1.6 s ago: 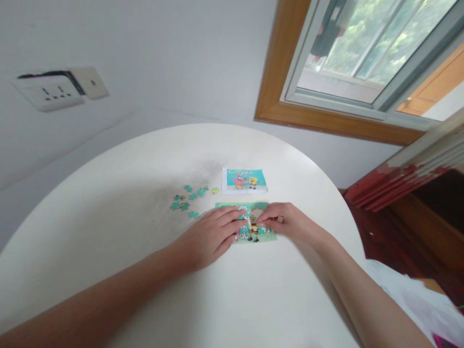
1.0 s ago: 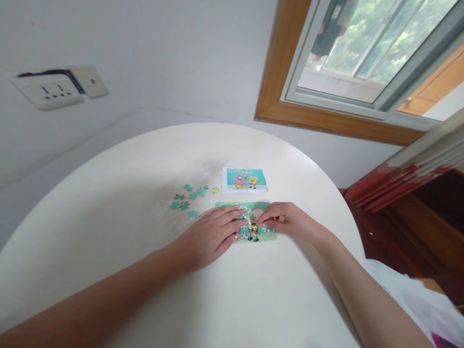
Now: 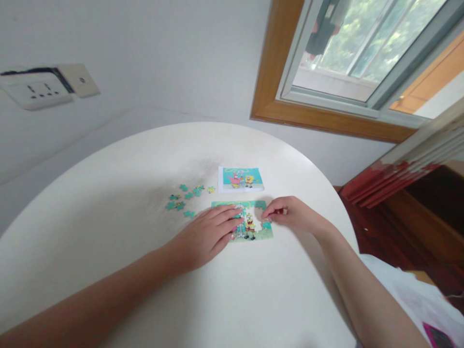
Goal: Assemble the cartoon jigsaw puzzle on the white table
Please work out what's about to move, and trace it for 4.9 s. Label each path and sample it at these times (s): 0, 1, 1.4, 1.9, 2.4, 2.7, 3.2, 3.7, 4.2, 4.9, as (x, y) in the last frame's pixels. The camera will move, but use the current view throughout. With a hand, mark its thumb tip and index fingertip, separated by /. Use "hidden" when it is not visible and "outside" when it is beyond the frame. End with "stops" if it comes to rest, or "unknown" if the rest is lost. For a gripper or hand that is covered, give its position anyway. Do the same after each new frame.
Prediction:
turquoise jigsaw piece: (262, 218) (249, 213) (218, 226) (217, 228) (219, 235) (219, 235) (218, 231) stops
left hand: (232, 234)/(245, 225) (212, 208)/(228, 200) (209, 217)/(222, 201) (202, 231)/(226, 202) (208, 233)/(225, 206) (210, 235)/(226, 207) (206, 232)/(225, 207) (171, 186)/(187, 181) (175, 189)/(189, 180) (180, 189)/(191, 180)
right hand: (268, 218)/(262, 221) (253, 214)/(250, 216) (225, 221)/(218, 228) (220, 227)/(216, 230) (230, 230)/(223, 236) (229, 232)/(222, 238) (228, 225)/(225, 233) (218, 203)/(210, 201) (198, 196)/(198, 193) (204, 196)/(199, 195)

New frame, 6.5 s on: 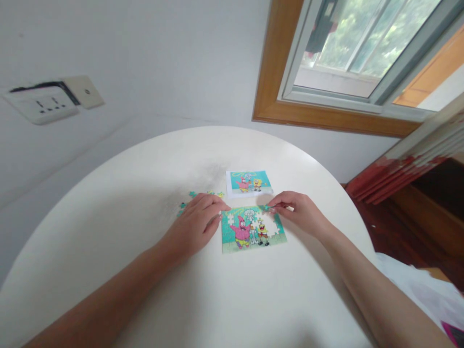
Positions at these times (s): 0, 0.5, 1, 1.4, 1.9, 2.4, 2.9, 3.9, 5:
plain turquoise jigsaw piece: (269, 208) (260, 217) (240, 225) (223, 216) (229, 217) (230, 219) (230, 219) (230, 219) (244, 211)
left hand: (219, 216)/(228, 210) (222, 219)/(232, 213) (237, 220)/(236, 226) (222, 211)/(223, 213) (225, 216)/(225, 214) (223, 220)/(229, 212) (229, 233)/(231, 215) (234, 223)/(230, 214) (240, 214)/(242, 209)
right hand: (276, 208)/(269, 208) (261, 220)/(261, 216) (242, 234)/(245, 229) (241, 237)/(242, 230) (241, 239)/(239, 233) (241, 233)/(232, 218) (242, 235)/(232, 220) (251, 226)/(237, 206) (257, 208)/(249, 220)

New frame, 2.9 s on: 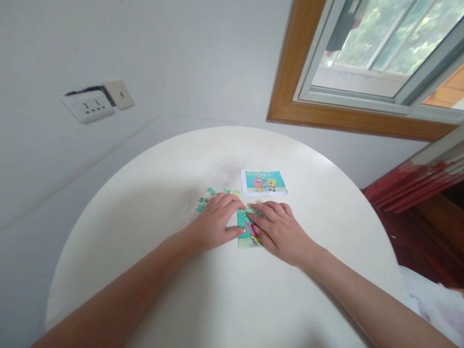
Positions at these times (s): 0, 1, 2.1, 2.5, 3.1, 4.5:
plain turquoise jigsaw piece: (245, 216) (245, 215) (261, 208) (267, 210) (226, 199) (224, 207)
left hand: (244, 228)/(246, 211) (249, 219)/(245, 210) (257, 211)/(258, 206) (261, 217)/(265, 212) (222, 198)/(226, 196) (219, 204)/(223, 205)
right hand: (257, 231)/(247, 216) (266, 224)/(253, 204) (274, 206)/(264, 217) (269, 216)/(269, 217) (298, 188)/(291, 196) (295, 189)/(289, 196)

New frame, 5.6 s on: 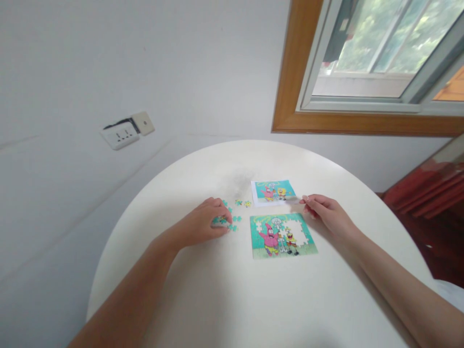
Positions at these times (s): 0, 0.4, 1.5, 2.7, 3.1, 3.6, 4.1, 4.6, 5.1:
turquoise patterned jigsaw piece: (233, 228) (237, 231) (243, 229) stops
left hand: (224, 228)/(229, 225) (233, 234)/(231, 232) (241, 234)/(241, 226) (241, 232)/(241, 225) (241, 232)/(242, 226) (242, 232)/(242, 224) (241, 232)/(242, 227) (242, 231)/(242, 226) (234, 210)/(237, 209)
right hand: (305, 198)/(300, 206) (305, 198)/(300, 206) (303, 200)/(300, 209) (303, 201)/(302, 212) (302, 201)/(302, 213) (302, 201)/(300, 211) (302, 202)/(301, 213) (302, 201)/(301, 212) (250, 231)/(247, 224)

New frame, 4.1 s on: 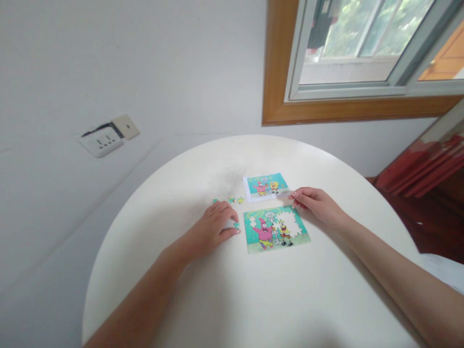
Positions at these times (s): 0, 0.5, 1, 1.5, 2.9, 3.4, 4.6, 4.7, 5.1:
turquoise patterned jigsaw piece: (236, 225) (236, 225) (236, 225) (237, 228) (253, 219) (253, 221) stops
left hand: (236, 230)/(236, 224) (236, 228)/(236, 223) (226, 208)/(230, 208) (226, 207)/(230, 206) (247, 237)/(245, 225) (246, 237)/(245, 223) (246, 237)/(247, 223) (246, 237)/(247, 223) (232, 216)/(237, 210)
right hand: (293, 194)/(294, 205) (293, 193)/(293, 205) (243, 228)/(241, 221) (241, 232)/(237, 224) (254, 219)/(254, 218) (264, 218)/(255, 216) (264, 224)/(256, 227) (264, 225)/(256, 226) (264, 221)/(255, 221)

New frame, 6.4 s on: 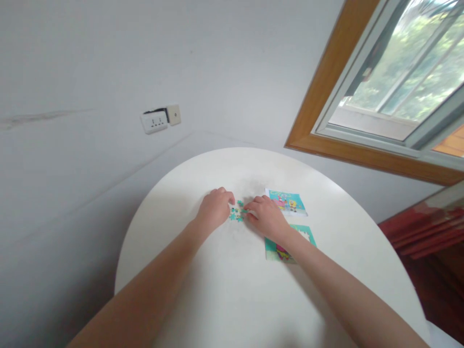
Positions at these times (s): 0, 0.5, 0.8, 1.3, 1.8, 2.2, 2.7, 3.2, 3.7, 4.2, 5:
green and yellow jigsaw piece: (235, 210) (236, 210) (238, 209) (243, 207) (280, 204) (310, 227) (310, 226) (308, 227) (324, 236) (321, 236) (323, 242)
left hand: (223, 204)/(233, 205) (224, 203)/(232, 205) (230, 203)/(233, 205) (236, 207)/(239, 208) (254, 207)/(259, 200) (283, 251)/(297, 241) (281, 257)/(297, 247) (281, 256)/(296, 247) (280, 255)/(297, 247) (280, 253)/(297, 246) (281, 254)/(293, 238)
right hand: (247, 214)/(244, 211) (240, 211)/(237, 211) (240, 211)/(239, 209) (248, 209)/(244, 209) (283, 207)/(275, 205) (308, 226)/(307, 224) (311, 224)/(310, 227) (308, 225)/(305, 225) (322, 229)/(320, 231) (318, 229)/(317, 231) (318, 235)/(317, 236)

